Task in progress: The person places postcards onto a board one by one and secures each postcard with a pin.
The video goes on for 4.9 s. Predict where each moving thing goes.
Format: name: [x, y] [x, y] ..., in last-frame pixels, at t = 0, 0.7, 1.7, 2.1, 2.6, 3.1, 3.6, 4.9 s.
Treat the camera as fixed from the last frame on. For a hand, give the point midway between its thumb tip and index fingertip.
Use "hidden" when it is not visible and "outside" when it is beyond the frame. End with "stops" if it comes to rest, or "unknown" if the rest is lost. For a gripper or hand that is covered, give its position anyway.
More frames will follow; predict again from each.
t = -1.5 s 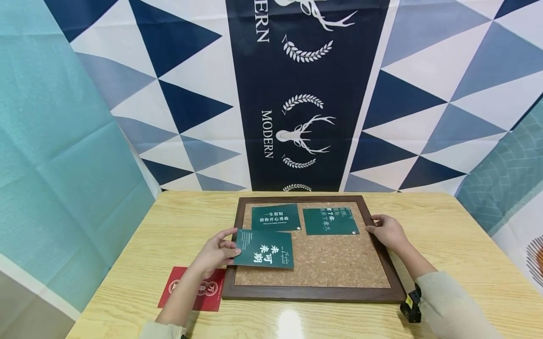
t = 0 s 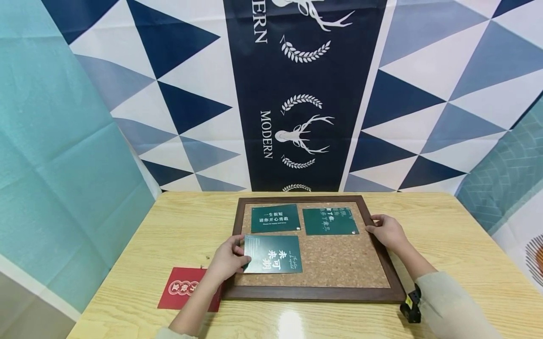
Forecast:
left hand: [256, 247] [258, 250] [256, 248] [253, 249] [239, 250] [225, 247] [220, 250] [218, 258]

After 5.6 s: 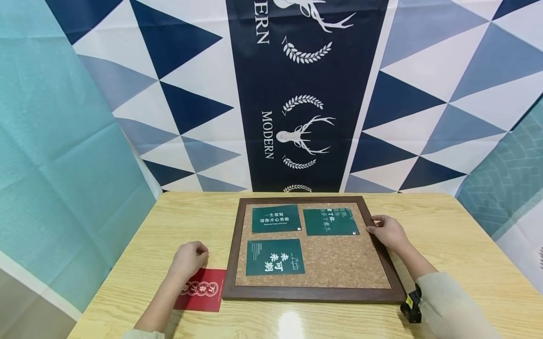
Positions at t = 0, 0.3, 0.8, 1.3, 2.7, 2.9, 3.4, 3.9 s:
small metal pin: [207, 252] [207, 248] [208, 249] [210, 248] [210, 245] stops
left hand: [216, 253] [216, 249] [218, 249] [218, 250] [219, 246] stops
right hand: [379, 223] [379, 223] [379, 223] [379, 223] [371, 215] [367, 214] [356, 216] [343, 219]

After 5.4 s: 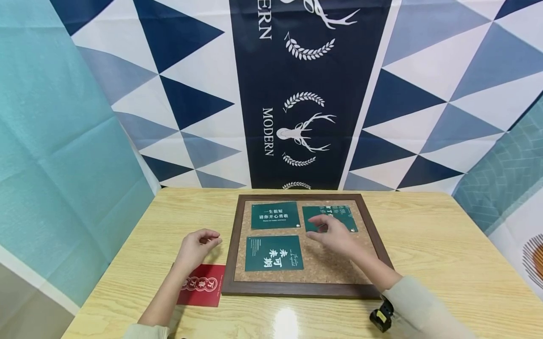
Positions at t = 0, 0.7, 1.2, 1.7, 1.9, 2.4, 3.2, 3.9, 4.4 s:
small metal pin: [220, 238] [223, 239] [227, 237] [231, 238] [232, 238] [234, 238] [238, 239] [245, 239] [249, 239]
left hand: [229, 239] [232, 239] [235, 237] [239, 239] [240, 239] [243, 240] [247, 239] [255, 240] [258, 240]
right hand: [316, 228] [306, 234] [297, 240] [291, 246] [289, 248] [287, 252] [288, 258] stops

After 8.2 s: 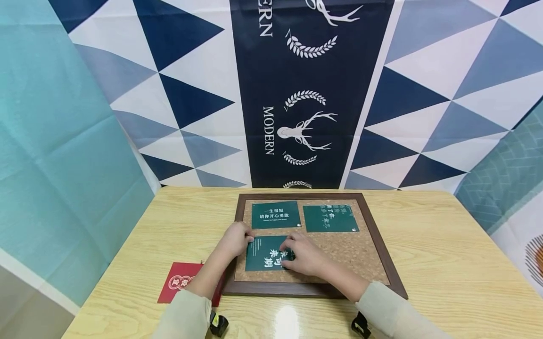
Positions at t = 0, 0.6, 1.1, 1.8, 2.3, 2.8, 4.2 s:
left hand: [263, 239] [262, 238] [261, 239] [258, 237] [244, 240] [225, 238] [195, 264]
right hand: [289, 258] [289, 258] [289, 258] [296, 248] [311, 234] [334, 224] [373, 222]

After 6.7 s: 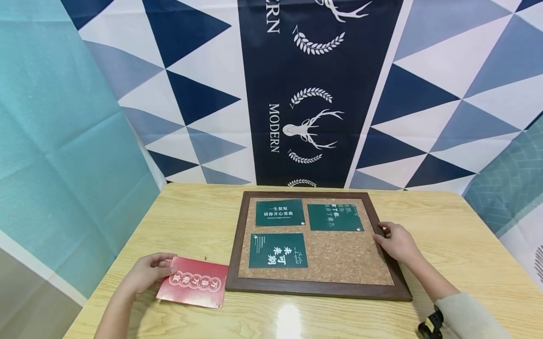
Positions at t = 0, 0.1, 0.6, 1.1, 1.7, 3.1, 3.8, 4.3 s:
red postcard: [193, 282] [193, 281] [192, 276] [192, 269] [199, 264] [216, 252] [229, 248] [238, 245]
left hand: [185, 263] [185, 262] [183, 259] [182, 254] [186, 250] [201, 241] [214, 236] [223, 234]

